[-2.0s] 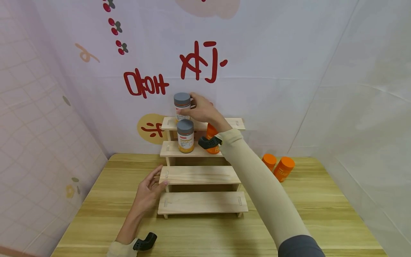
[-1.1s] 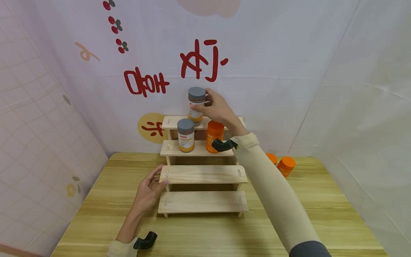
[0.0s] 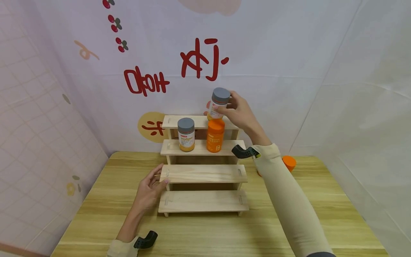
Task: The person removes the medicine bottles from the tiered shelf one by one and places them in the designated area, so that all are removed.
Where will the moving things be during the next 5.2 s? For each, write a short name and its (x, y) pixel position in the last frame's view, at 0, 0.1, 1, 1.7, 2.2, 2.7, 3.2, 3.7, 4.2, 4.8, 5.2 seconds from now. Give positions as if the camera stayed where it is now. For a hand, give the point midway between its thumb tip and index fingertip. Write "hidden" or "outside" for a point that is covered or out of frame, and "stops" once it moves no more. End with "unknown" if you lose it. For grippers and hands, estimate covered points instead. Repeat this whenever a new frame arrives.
white and yellow medicine bottle with gray cap: (218, 105) (220, 105) (239, 111) (253, 118) (261, 125) (267, 135) (271, 146) (272, 157) (274, 166) (273, 176) (272, 179)
right hand: (215, 100) (217, 100) (238, 104) (252, 111) (261, 118) (267, 128) (272, 141) (273, 151) (275, 163) (275, 172) (273, 177)

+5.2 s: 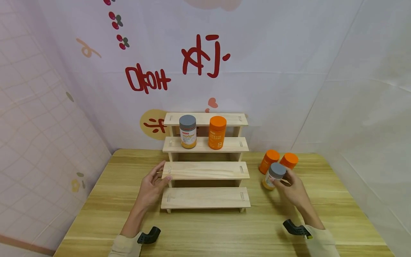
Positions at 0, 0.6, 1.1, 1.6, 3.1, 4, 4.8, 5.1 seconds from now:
right hand: (275, 174) (275, 176) (275, 175) (279, 170) (259, 145) (233, 138) (220, 133) (216, 132)

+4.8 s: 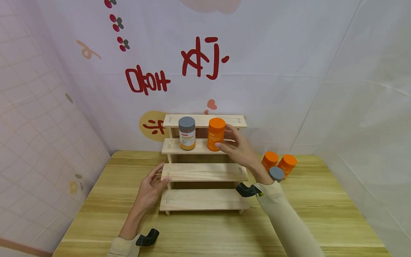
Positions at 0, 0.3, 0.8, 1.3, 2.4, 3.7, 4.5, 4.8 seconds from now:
orange medicine bottle: (216, 134) (216, 134) (216, 135) (218, 135) (235, 140) (264, 148) (284, 154) (291, 156)
right hand: (219, 134) (215, 133) (215, 133) (217, 133) (234, 139) (265, 148) (284, 154) (292, 155)

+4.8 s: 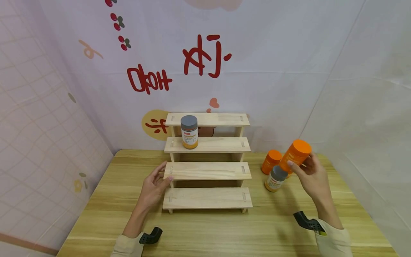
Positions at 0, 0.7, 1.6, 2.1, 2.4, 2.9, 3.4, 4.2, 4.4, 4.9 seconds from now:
orange medicine bottle: (295, 156) (303, 164) (300, 176) (297, 181) stops
right hand: (296, 155) (304, 163) (301, 174) (298, 181) (298, 183) (303, 173) (300, 164) (276, 155) (268, 152) (248, 146)

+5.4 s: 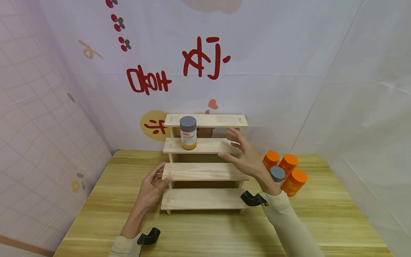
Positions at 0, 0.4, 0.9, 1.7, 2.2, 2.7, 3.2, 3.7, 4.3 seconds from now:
white and yellow medicine bottle with gray cap: (188, 133) (188, 133) (188, 133) (190, 134) (202, 137) (226, 144) (253, 153) (273, 170) (278, 193)
right hand: (223, 141) (207, 137) (191, 133) (187, 132) (200, 136) (225, 143) (254, 152) (273, 171) (278, 193)

